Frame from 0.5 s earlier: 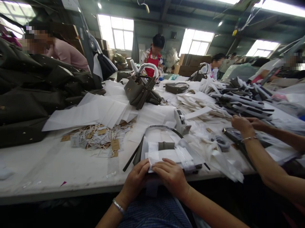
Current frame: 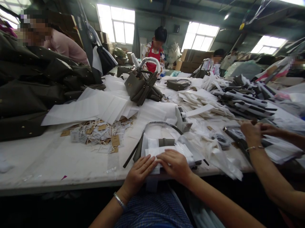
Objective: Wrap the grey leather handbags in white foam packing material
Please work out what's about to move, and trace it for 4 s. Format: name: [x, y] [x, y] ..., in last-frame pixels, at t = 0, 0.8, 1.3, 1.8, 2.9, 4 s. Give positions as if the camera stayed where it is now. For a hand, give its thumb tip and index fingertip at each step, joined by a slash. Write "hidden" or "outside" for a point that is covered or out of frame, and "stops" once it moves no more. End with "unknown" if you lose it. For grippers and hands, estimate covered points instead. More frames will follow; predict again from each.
white foam wrapping strip: [153, 161] [154, 161] [155, 165] [157, 166] [156, 160] [156, 162]
right hand: [158, 158]/[155, 156] [150, 142]/[152, 145] [168, 185]/[160, 180] [163, 184]/[155, 185] [163, 171]/[160, 170] [151, 143]/[153, 146]

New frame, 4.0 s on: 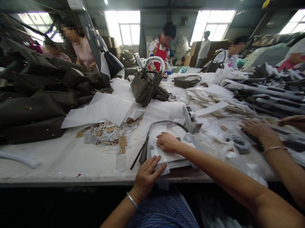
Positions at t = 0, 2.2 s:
right hand: [157, 145]/[159, 147] [177, 184]/[167, 181]

